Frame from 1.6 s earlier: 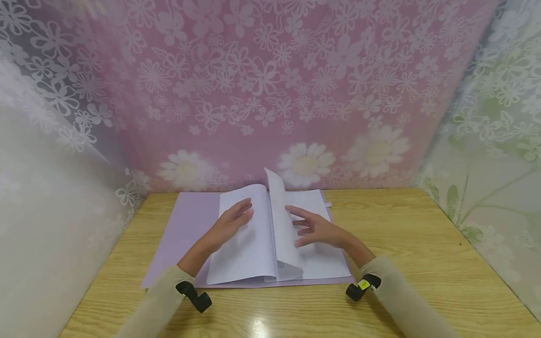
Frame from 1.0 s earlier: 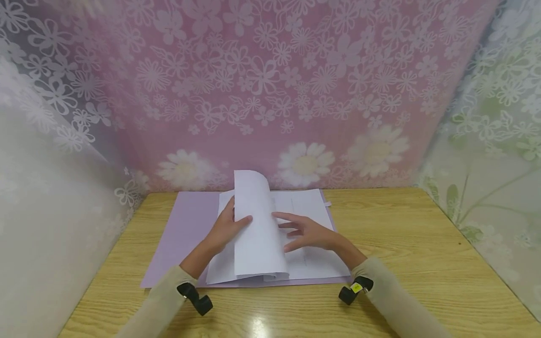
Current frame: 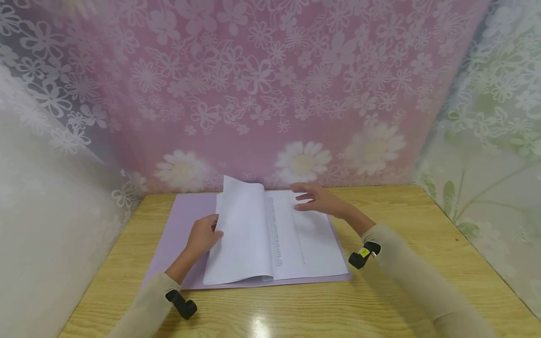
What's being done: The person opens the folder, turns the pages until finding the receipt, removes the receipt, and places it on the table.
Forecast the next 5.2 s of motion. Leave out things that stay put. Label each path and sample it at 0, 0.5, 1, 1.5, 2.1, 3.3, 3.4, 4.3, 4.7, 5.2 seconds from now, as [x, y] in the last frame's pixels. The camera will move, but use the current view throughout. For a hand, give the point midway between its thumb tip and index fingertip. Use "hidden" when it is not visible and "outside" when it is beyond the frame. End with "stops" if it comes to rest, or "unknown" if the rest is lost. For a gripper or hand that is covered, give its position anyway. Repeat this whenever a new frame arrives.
white paper page: [303, 234] [303, 234] [303, 234] [303, 234] [300, 232] [299, 233] [299, 233] [295, 233] [292, 230] [290, 233]
right hand: [298, 196] [309, 188] [314, 187] [313, 193] [313, 197] [313, 197] [313, 195] [318, 200] [322, 204] [325, 206]

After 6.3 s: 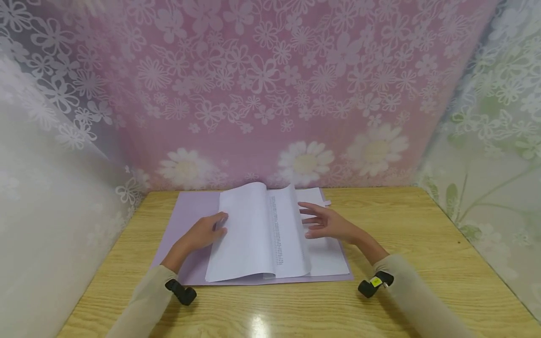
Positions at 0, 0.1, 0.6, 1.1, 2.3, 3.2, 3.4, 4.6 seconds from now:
white paper page: [291, 231] [290, 231] [285, 224] [269, 224] [243, 229] [242, 235] stops
white paper page: [322, 245] [322, 245] [322, 245] [322, 245] [322, 245] [322, 245] [322, 245] [298, 225]
left hand: [233, 221] [235, 217] [254, 202] [254, 197] [228, 213] [228, 222] [231, 225] unknown
right hand: [308, 218] [306, 219] [298, 221] [290, 224] [291, 217] [315, 198] stops

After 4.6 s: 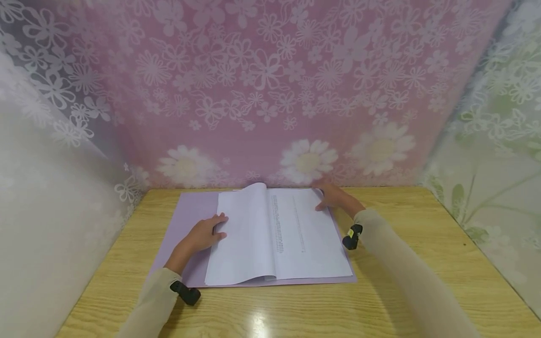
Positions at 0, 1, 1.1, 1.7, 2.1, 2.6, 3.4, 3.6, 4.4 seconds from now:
right hand: [319, 197] [318, 196] [318, 196] [319, 195] [324, 189] [328, 193] [327, 207] [325, 209] [314, 213]

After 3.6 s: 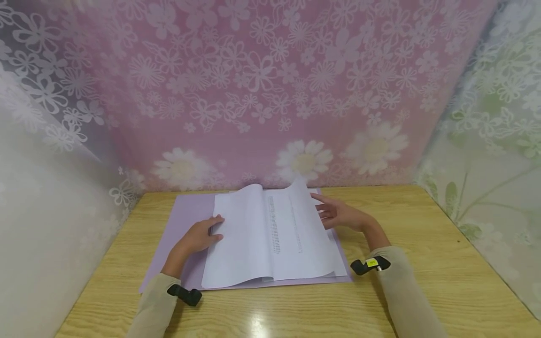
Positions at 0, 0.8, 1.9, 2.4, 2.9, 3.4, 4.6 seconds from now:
white paper page: [298, 230] [293, 233] [283, 224] [270, 226] [254, 228] [244, 232] [241, 236]
left hand: [229, 227] [242, 211] [274, 194] [261, 197] [243, 205] [230, 212] [227, 222]
right hand: [320, 209] [310, 213] [296, 222] [293, 224] [289, 224] [291, 218] [314, 184]

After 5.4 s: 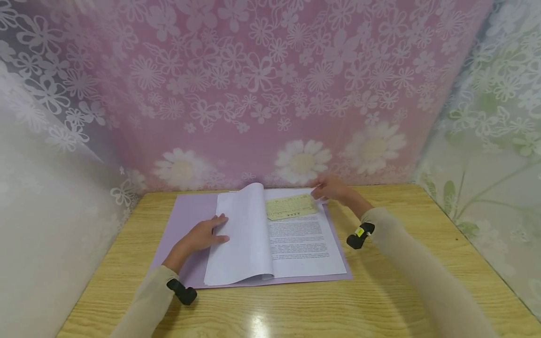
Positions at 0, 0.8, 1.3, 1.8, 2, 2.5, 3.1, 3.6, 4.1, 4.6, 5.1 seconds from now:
pale yellow receipt: [292, 207] [290, 207] [290, 206] [289, 206] [289, 207] [289, 207] [289, 206] [289, 204] [290, 202] [292, 202] [301, 189]
right hand: [317, 190] [312, 195] [312, 197] [312, 198] [311, 199] [311, 200] [312, 197] [311, 194] [313, 190] [318, 190] [330, 181]

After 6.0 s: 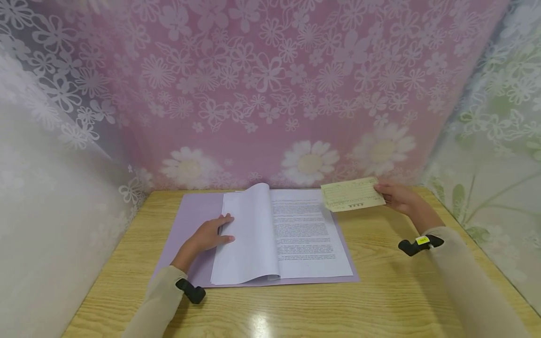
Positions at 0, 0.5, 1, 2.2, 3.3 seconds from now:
pale yellow receipt: [353, 194] [366, 204] [368, 208] [370, 218] [370, 219]
right hand: [375, 184] [393, 192] [393, 197] [393, 209] [393, 212]

